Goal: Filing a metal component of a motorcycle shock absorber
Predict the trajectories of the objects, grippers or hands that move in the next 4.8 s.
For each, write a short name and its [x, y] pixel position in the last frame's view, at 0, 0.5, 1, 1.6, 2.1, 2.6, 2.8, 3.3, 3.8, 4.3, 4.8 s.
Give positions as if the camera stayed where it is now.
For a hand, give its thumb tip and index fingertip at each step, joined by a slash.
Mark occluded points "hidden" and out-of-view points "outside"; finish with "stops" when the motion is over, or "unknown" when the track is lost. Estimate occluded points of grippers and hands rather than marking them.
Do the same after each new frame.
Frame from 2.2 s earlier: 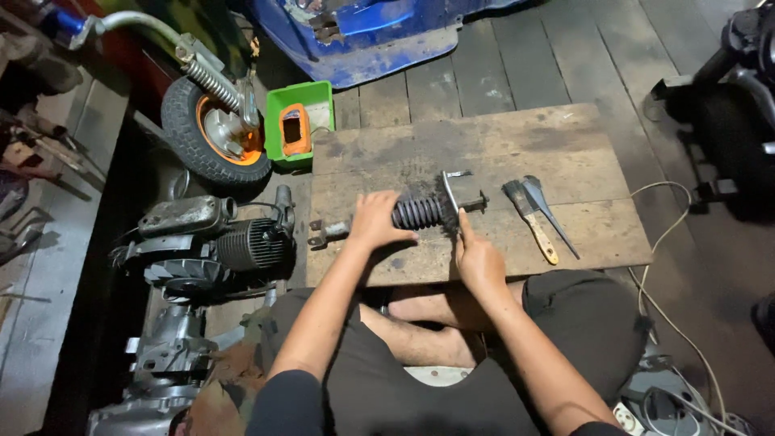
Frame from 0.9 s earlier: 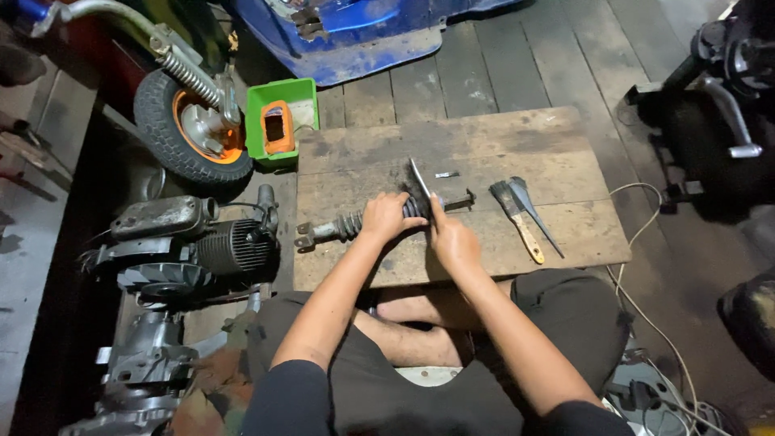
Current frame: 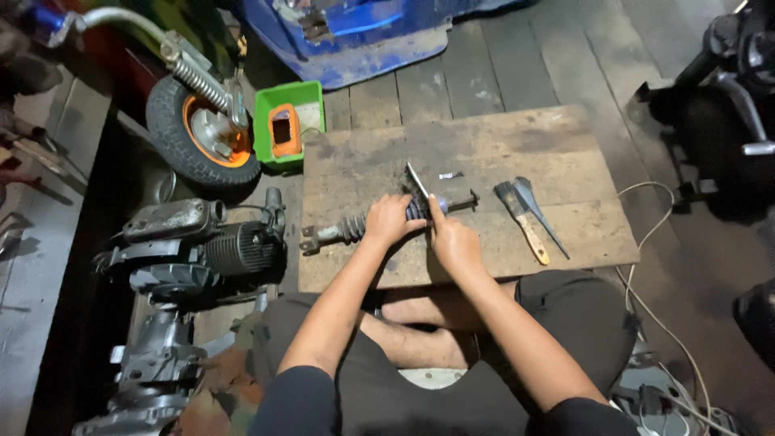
wire brush: [434, 203] [438, 204] [441, 212] [439, 209] [440, 212] [440, 208] [436, 193] [435, 191] [444, 202] [442, 214] [443, 222]
left hand: [427, 223]/[410, 200] [429, 225]/[411, 201] [429, 226]/[411, 202] [427, 230]/[410, 195] [424, 224]/[402, 198] [420, 217]/[402, 190] [420, 211]/[400, 187] [422, 221]/[404, 198] [421, 230]/[399, 200] [411, 232]/[396, 202] [412, 228]/[398, 199]
right hand: [435, 227]/[432, 199] [438, 228]/[436, 199] [440, 237]/[437, 206] [437, 232]/[437, 204] [441, 237]/[439, 208] [442, 231]/[440, 203] [434, 214]/[433, 187] [437, 215]/[434, 185] [442, 224]/[440, 195] [440, 238]/[438, 208] [446, 247]/[443, 217]

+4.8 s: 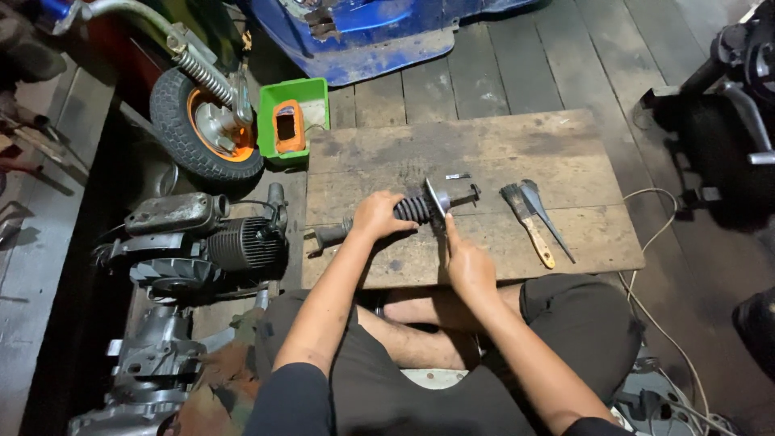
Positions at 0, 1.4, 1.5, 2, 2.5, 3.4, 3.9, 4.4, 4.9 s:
wire brush: [449, 224] [446, 206] [453, 222] [451, 219] [449, 216] [445, 202] [445, 199] [443, 201] [448, 211]
right hand: [451, 249]/[449, 218] [445, 230]/[443, 200] [454, 247]/[452, 218] [451, 245]/[449, 215] [449, 242]/[448, 212] [445, 223]/[445, 195] [444, 222]/[444, 195] [443, 224]/[443, 196] [447, 232]/[447, 205]

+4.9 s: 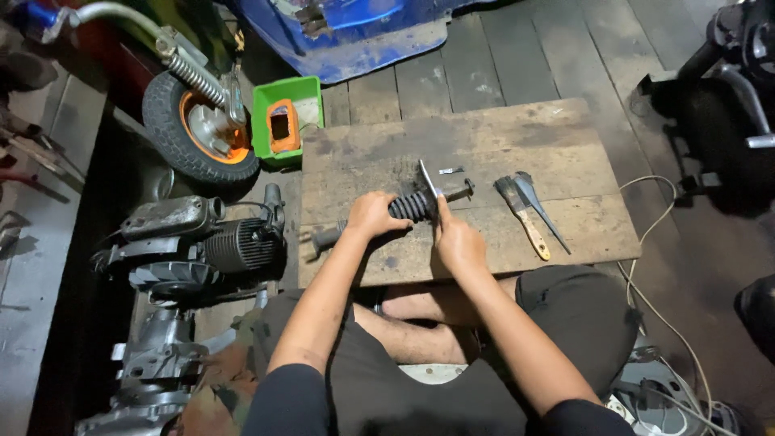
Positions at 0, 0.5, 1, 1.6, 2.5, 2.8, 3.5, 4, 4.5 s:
wire brush: [441, 203] [440, 203] [441, 202] [435, 196] [443, 221] [434, 201] [434, 202] [436, 205] [439, 208]
right hand: [440, 225]/[439, 198] [439, 226]/[438, 198] [439, 226]/[438, 197] [435, 220]/[432, 193] [442, 247]/[440, 217] [434, 223]/[431, 197] [436, 225]/[433, 199] [438, 226]/[435, 198] [439, 230]/[436, 204]

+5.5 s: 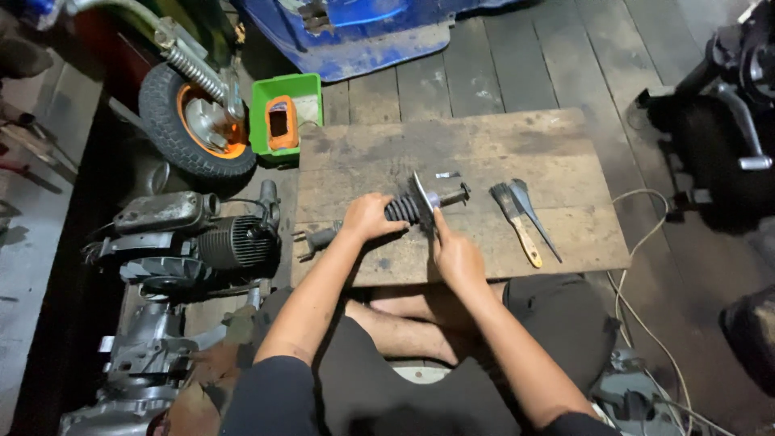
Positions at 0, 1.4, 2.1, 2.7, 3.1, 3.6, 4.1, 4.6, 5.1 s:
left hand: [405, 227]/[393, 200] [408, 228]/[393, 203] [407, 229]/[394, 203] [407, 228]/[394, 200] [407, 228]/[393, 200] [408, 236]/[398, 207] [411, 234]/[399, 201] [396, 189]/[385, 197] [393, 189]/[386, 198]
right hand: [437, 241]/[435, 212] [431, 227]/[430, 201] [437, 244]/[437, 216] [445, 255]/[441, 224] [432, 232]/[430, 204] [433, 242]/[431, 215] [432, 236]/[432, 208] [436, 243]/[433, 212] [436, 235]/[435, 206]

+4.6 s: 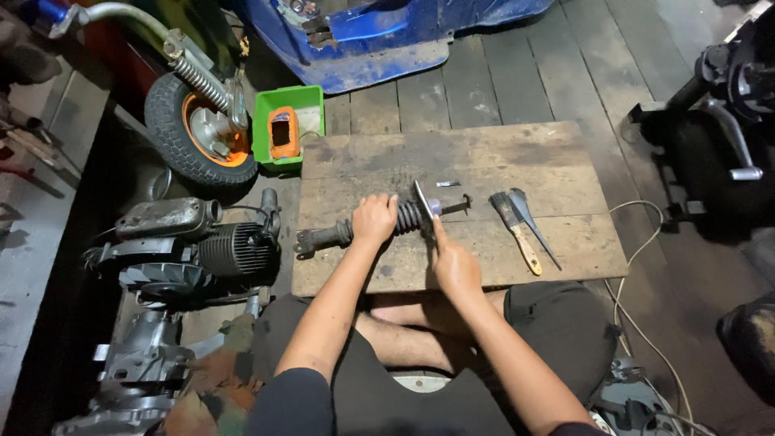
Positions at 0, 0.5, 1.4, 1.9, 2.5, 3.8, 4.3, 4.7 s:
wire brush: [436, 224] [434, 218] [430, 209] [433, 211] [431, 211] [431, 211] [427, 195] [438, 225]
right hand: [436, 251]/[433, 220] [436, 242]/[435, 214] [429, 232]/[427, 203] [430, 235]/[431, 207] [429, 234]/[430, 206] [431, 234]/[430, 205] [425, 217]/[423, 191] [438, 251]/[435, 219]

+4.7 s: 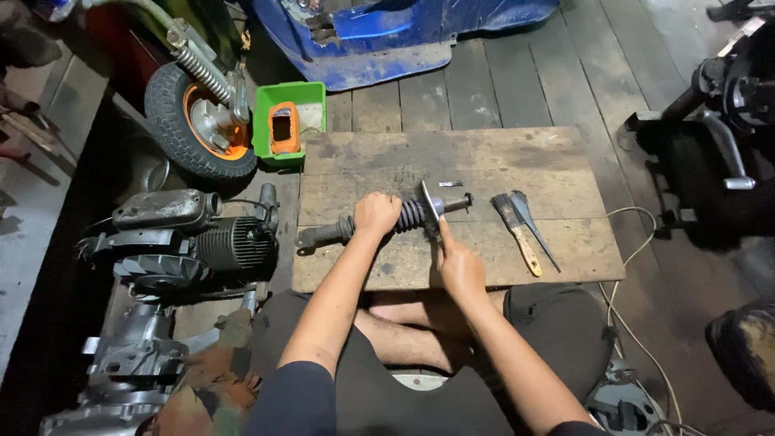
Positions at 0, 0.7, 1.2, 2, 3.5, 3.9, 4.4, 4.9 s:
wire brush: [442, 225] [433, 209] [439, 215] [449, 241] [450, 231] [434, 200] [440, 219] [446, 235]
right hand: [441, 251]/[439, 219] [434, 232]/[433, 203] [435, 237]/[436, 210] [448, 268]/[447, 237] [448, 256]/[447, 227] [433, 220]/[432, 194] [438, 241]/[437, 214] [445, 262]/[444, 230]

